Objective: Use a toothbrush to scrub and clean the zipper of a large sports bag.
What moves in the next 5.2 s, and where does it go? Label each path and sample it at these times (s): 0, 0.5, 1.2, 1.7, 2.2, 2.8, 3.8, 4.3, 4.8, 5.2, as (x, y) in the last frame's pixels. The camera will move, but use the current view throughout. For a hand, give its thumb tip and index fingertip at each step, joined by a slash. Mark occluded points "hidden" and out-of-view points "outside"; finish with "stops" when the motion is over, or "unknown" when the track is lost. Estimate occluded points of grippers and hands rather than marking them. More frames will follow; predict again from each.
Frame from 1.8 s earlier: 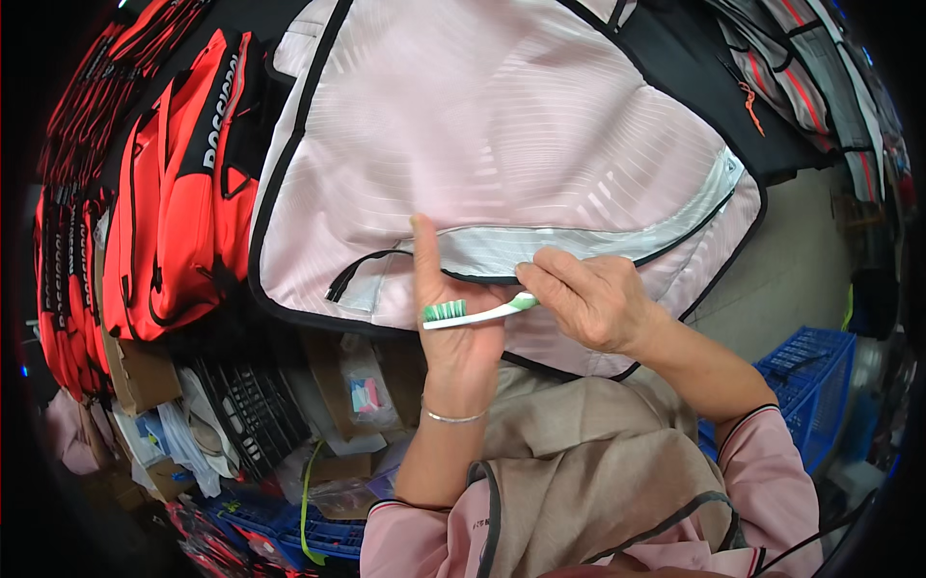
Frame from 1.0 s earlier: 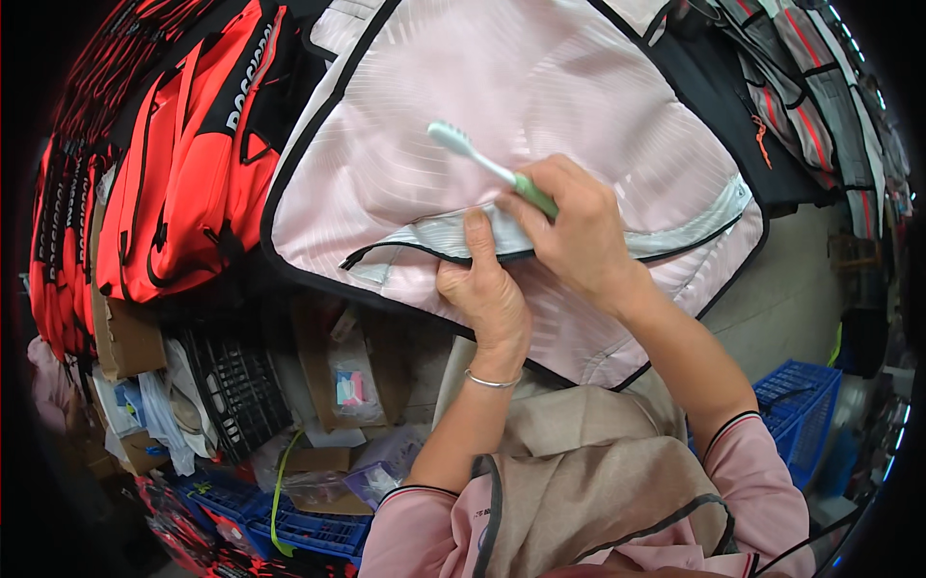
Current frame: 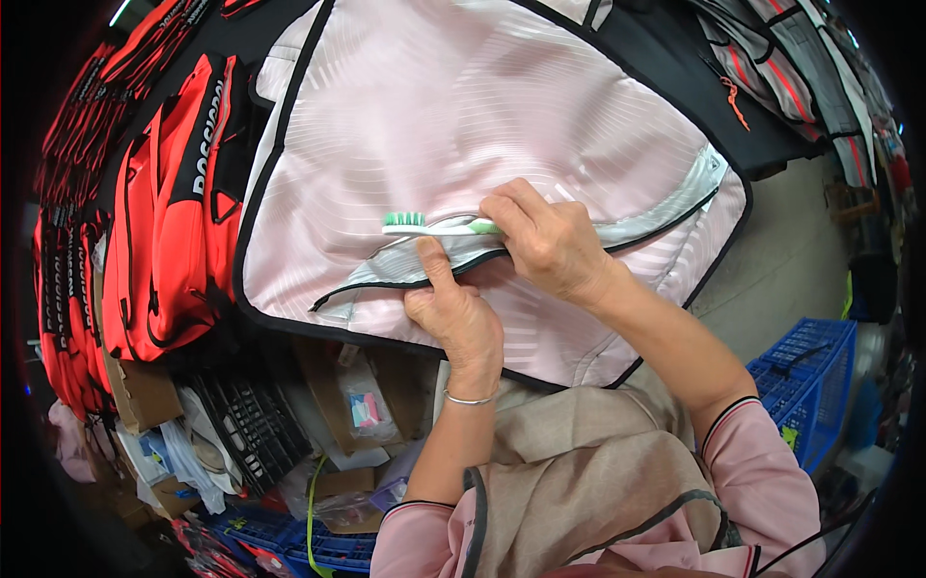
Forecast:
green and white toothbrush: (466, 228) (458, 253) (514, 257) (518, 263) (532, 258) (622, 232) (571, 283) (547, 300) (604, 270) (586, 274)
large pink sports bag with black trim: (480, 185) (485, 184) (485, 181) (490, 180) (501, 178) (516, 197) (525, 197) (527, 194) (516, 195) (514, 197)
left hand: (420, 240)/(451, 245) (435, 216)/(445, 222) (441, 224)/(462, 234) (446, 224)/(458, 226) (448, 223)/(460, 226) (520, 250)/(526, 246) (536, 224)/(522, 223) (538, 235)/(537, 238) (538, 231)/(531, 227) (543, 236)/(543, 242)
right hand: (504, 223)/(493, 210) (492, 237)/(485, 213) (537, 291)/(511, 232) (526, 295)/(507, 239) (543, 292)/(521, 235) (626, 250)/(622, 216) (602, 273)/(608, 273) (579, 282)/(581, 282) (605, 298)/(603, 244) (597, 306)/(583, 246)

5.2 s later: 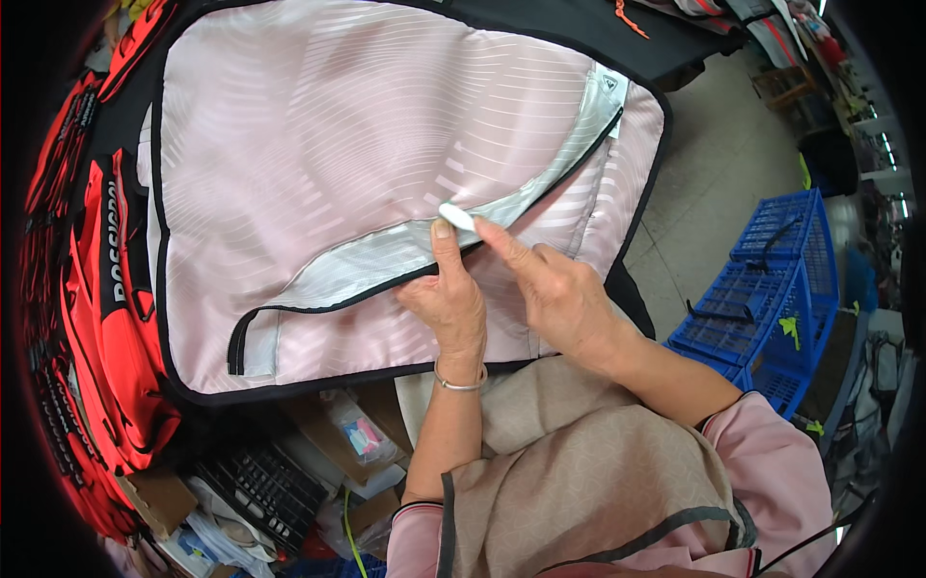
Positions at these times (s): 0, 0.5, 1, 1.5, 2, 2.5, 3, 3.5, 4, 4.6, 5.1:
green and white toothbrush: (502, 246) (495, 249) (507, 242) (424, 229) (389, 298) (391, 308) (398, 304) (404, 299) (407, 300) (438, 316) (434, 310)
large pink sports bag with black trim: (402, 191) (398, 195) (401, 191) (340, 206) (338, 219) (336, 229) (338, 234) (333, 242) (338, 240) (358, 213) (370, 213)
left hand: (443, 221)/(449, 226) (439, 221)/(449, 235) (442, 219)/(458, 249) (323, 353)/(307, 339) (331, 357)/(318, 333) (329, 357)/(328, 336) (352, 372)/(340, 342) (346, 386)/(339, 362) (351, 383)/(349, 361) (361, 309)/(369, 263) (360, 324)/(372, 268)
right hand: (528, 274)/(487, 218) (521, 272)/(486, 212) (521, 259)/(494, 210) (428, 287)/(420, 220) (410, 258)/(393, 261) (405, 264)/(422, 270) (407, 261)/(420, 262) (405, 268)/(425, 261) (410, 268)/(427, 262) (442, 261)/(439, 259) (435, 263)/(443, 264)

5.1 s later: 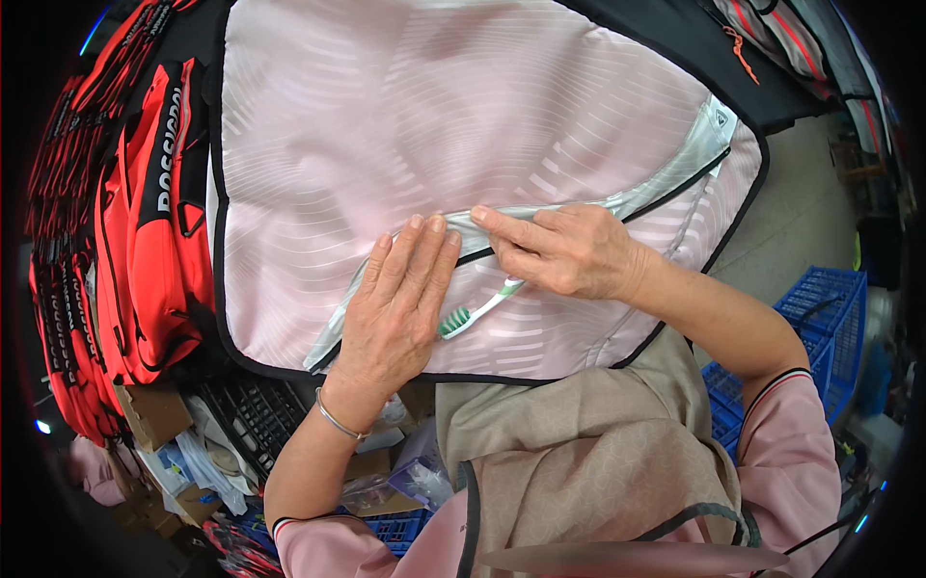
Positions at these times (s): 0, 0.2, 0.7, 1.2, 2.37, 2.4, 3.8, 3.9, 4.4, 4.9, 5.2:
green and white toothbrush: (501, 295) (498, 293) (438, 110) (450, 84) (458, 84) (459, 85) (472, 78) (471, 78) (356, 168) (352, 160) (376, 130)
large pink sports bag with black trim: (463, 181) (463, 180) (462, 183) (468, 185) (465, 188) (465, 187) (443, 199) (442, 199) (440, 201) (439, 200) (450, 189)
left hand: (422, 290)/(450, 237) (428, 281)/(453, 232) (438, 296)/(453, 236) (434, 296)/(453, 238) (455, 311)/(457, 253) (456, 311)/(457, 255) (446, 318)/(456, 253) (446, 317)/(456, 252) (446, 314)/(454, 252) (443, 315)/(451, 253) (447, 312)/(448, 247)
right hand: (513, 248)/(522, 251) (511, 247)/(520, 250) (449, 171)/(472, 116) (449, 157)/(494, 127) (457, 156)/(501, 129) (458, 156)/(501, 129) (463, 150)/(507, 129) (464, 152)/(504, 130) (390, 213)/(403, 173) (390, 210)/(405, 179) (403, 180)/(426, 163)

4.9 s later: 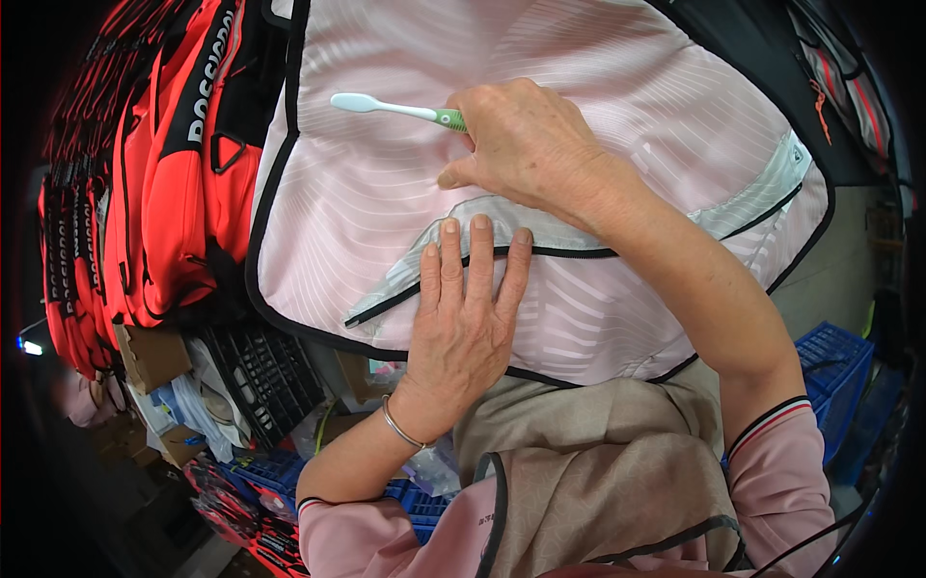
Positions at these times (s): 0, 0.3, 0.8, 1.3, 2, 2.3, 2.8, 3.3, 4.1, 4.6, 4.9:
green and white toothbrush: (427, 113) (465, 86) (678, 243) (647, 270) (644, 280) (674, 254) (630, 256) (668, 259) (662, 260) (644, 261) (660, 256)
large pink sports bag with black trim: (518, 176) (533, 168) (574, 170) (563, 175) (565, 183) (555, 180) (535, 179) stops
left hand: (494, 298)/(517, 234) (498, 295)/(515, 228) (589, 274)/(609, 206) (569, 270)/(596, 228) (557, 272)/(598, 229) (564, 270)/(601, 224) (570, 265)/(602, 224) (579, 265)/(608, 224) (573, 270)/(597, 230) stops
right hand: (460, 176)/(481, 145) (485, 146)/(511, 133) (692, 251)/(697, 203) (676, 257)/(665, 219) (667, 268)/(661, 233) (667, 290)/(687, 230) (638, 297)/(631, 224) (664, 276)/(674, 220) (654, 281)/(667, 224) (637, 295)/(647, 226) (655, 292)/(661, 224)

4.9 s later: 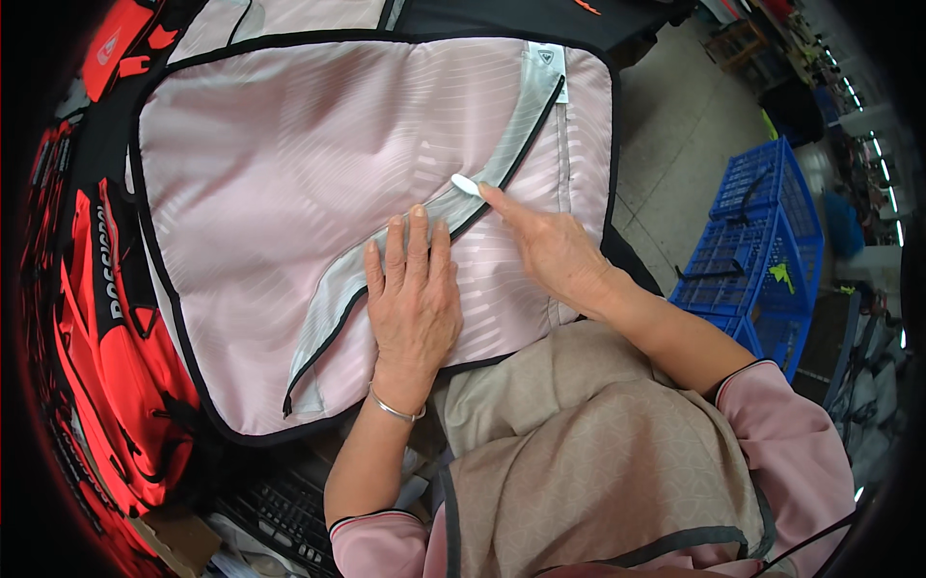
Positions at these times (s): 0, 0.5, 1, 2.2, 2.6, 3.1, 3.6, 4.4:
green and white toothbrush: (506, 208) (501, 205) (489, 215) outside outside outside outside hidden
large pink sports bag with black trim: (366, 223) (367, 224) (364, 229) (367, 225) (371, 226) (370, 230) (362, 223) (376, 202)
left hand: (447, 266)/(438, 225) (448, 265)/(437, 225) (449, 279)/(439, 231) (443, 291)/(433, 248) (434, 309)/(425, 275) (428, 311)/(420, 277) (421, 303)/(411, 266) (442, 265)/(415, 235)
right hand: (525, 237)/(489, 183) (524, 231)/(485, 182) (504, 239)/(471, 185) outside outside outside outside outside

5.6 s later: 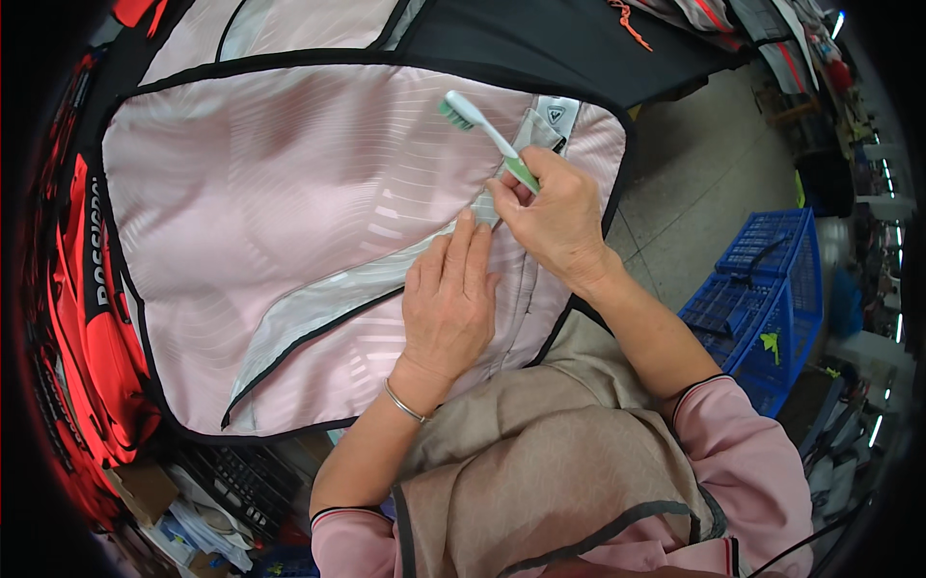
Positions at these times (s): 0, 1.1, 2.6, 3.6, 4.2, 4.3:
green and white toothbrush: (503, 147) (525, 118) (512, 136) (527, 235) (530, 208) (517, 231)
right hand: (495, 182)/(516, 181) (504, 164)/(526, 165) (489, 192)/(519, 166) (541, 264)/(518, 212) (553, 229)/(519, 189) (537, 253)/(500, 219)

